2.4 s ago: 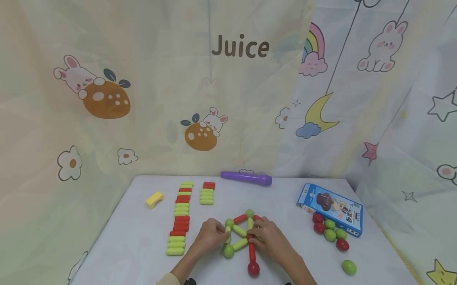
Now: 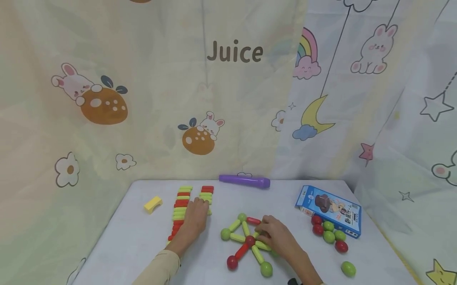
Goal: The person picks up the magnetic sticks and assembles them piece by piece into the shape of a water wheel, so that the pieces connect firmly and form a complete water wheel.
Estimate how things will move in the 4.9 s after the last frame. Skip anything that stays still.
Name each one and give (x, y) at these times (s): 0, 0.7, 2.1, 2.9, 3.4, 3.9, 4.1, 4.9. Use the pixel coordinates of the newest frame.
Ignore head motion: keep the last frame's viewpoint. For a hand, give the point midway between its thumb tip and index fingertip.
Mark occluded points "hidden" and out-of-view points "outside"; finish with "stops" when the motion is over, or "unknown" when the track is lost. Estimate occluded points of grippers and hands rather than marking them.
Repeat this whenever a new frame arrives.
magnetic stick and ball wheel assembly: (250, 241) (249, 238) (247, 235) (245, 236) (244, 236) (245, 237) (245, 237) (242, 231)
green magnetic stick: (234, 226) (236, 221) (246, 215) (247, 217) (248, 217) (248, 218) (248, 217) (256, 218)
green magnetic stick: (205, 205) (225, 237) (229, 222) (229, 222) (229, 222) (230, 222) (229, 222) (237, 212)
green magnetic stick: (207, 201) (207, 201) (207, 202) (220, 240) (224, 243) (225, 245) (225, 244) (222, 225)
left hand: (207, 216) (227, 247) (209, 204) (220, 241) (225, 243) (233, 258) (232, 257) (207, 204)
right hand: (257, 238) (257, 236) (267, 239) (264, 243) (264, 245) (264, 245) (265, 245) (265, 241)

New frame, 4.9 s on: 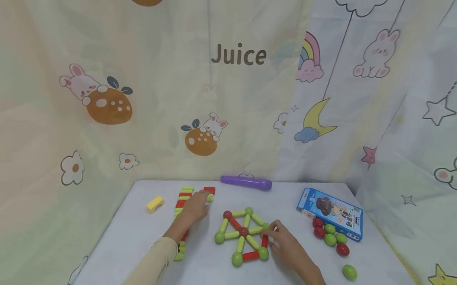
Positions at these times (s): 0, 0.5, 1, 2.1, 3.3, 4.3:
green magnetic stick: (209, 199) (210, 199) (221, 242) (228, 245) (231, 250) (231, 256)
left hand: (209, 205) (208, 209) (221, 242) (229, 248) (237, 259) (235, 258)

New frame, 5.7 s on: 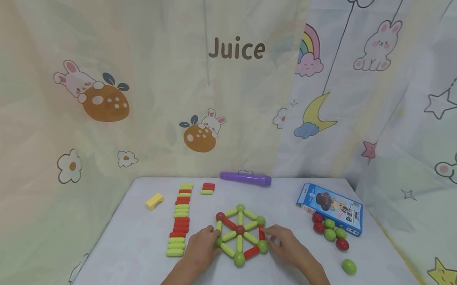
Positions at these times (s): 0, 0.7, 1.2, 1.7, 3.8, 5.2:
green magnetic stick: (207, 192) (207, 192) (210, 193) (226, 204) (241, 225) (240, 226)
green magnetic ball: (349, 267) (349, 267) (349, 267) (349, 267) hidden (241, 217)
left hand: (223, 245) (214, 205) (207, 197) (228, 210) (242, 234) (240, 232)

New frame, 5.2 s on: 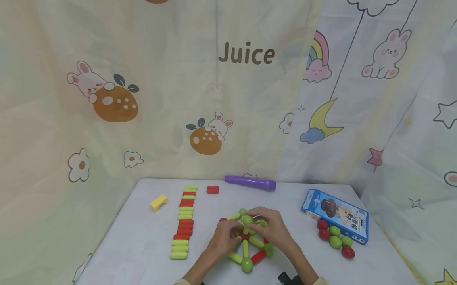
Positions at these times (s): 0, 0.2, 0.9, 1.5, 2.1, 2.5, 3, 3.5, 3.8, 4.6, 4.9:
red magnetic stick: (213, 192) (213, 192) (213, 192) (219, 202) (242, 232) (246, 232) stops
red magnetic stick: (214, 188) (214, 188) (214, 188) (214, 188) (214, 188) (214, 188) (214, 188) (214, 188) (216, 188) (235, 232) (242, 246)
left hand: (246, 236) (243, 231) (209, 197) (218, 203) (245, 236) (249, 238) (236, 218) (216, 193) (215, 193) (238, 238) (248, 253)
right hand: (247, 222) (251, 219) (253, 230) (246, 233) stops

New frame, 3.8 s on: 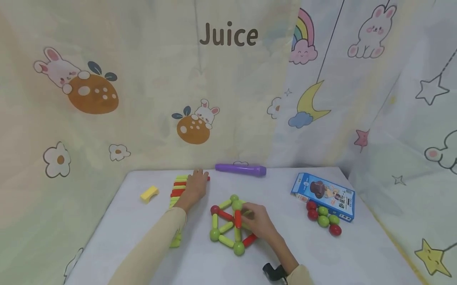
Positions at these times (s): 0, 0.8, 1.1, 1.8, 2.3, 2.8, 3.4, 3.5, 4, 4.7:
red magnetic stick: (206, 178) (225, 220) (232, 234) (240, 240) (240, 241) (242, 243) (242, 243) (242, 243) (246, 244) (246, 246)
red magnetic ball: (335, 230) (335, 230) (335, 230) (335, 230) (335, 230) (335, 229) (336, 229) (336, 230) (260, 238) (249, 237)
left hand: (205, 182) (229, 225) (239, 240) (245, 245) (245, 245) (226, 229) (224, 236) (224, 237) stops
right hand: (239, 217) (239, 218) (239, 217) (239, 218) (240, 217) (313, 220) (336, 232) (336, 232) (262, 237) (248, 239)

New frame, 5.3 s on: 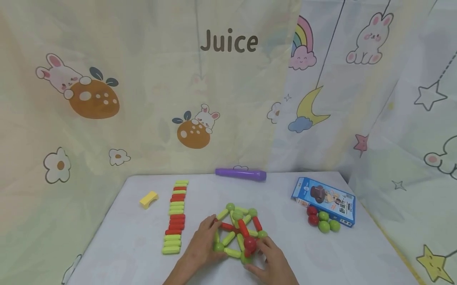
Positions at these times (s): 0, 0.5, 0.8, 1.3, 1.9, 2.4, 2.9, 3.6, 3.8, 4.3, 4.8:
green magnetic stick: (243, 211) (231, 207) (224, 207) stops
green magnetic stick: (222, 214) (217, 219) (213, 221) stops
green magnetic stick: (232, 253) (242, 250) (246, 243) stops
red magnetic stick: (243, 228) (248, 221) (247, 214) stops
red magnetic stick: (248, 253) (257, 241) (258, 230) stops
red magnetic ball: (251, 244) (260, 232) (260, 221) stops
green magnetic stick: (171, 252) (171, 252) (171, 252) (173, 253) (175, 255) (231, 228) (235, 223) stops
green magnetic stick: (171, 249) (171, 249) (171, 249) (171, 249) (171, 249) (171, 249) (171, 249) (174, 244) (175, 244) (204, 249) (237, 243)
left hand: (227, 240) (228, 248) (226, 251) (188, 247) (178, 258) (233, 234) (236, 225) (178, 247) (175, 251) (208, 253) (240, 247)
right hand: (248, 256) (256, 247) (259, 236) stops

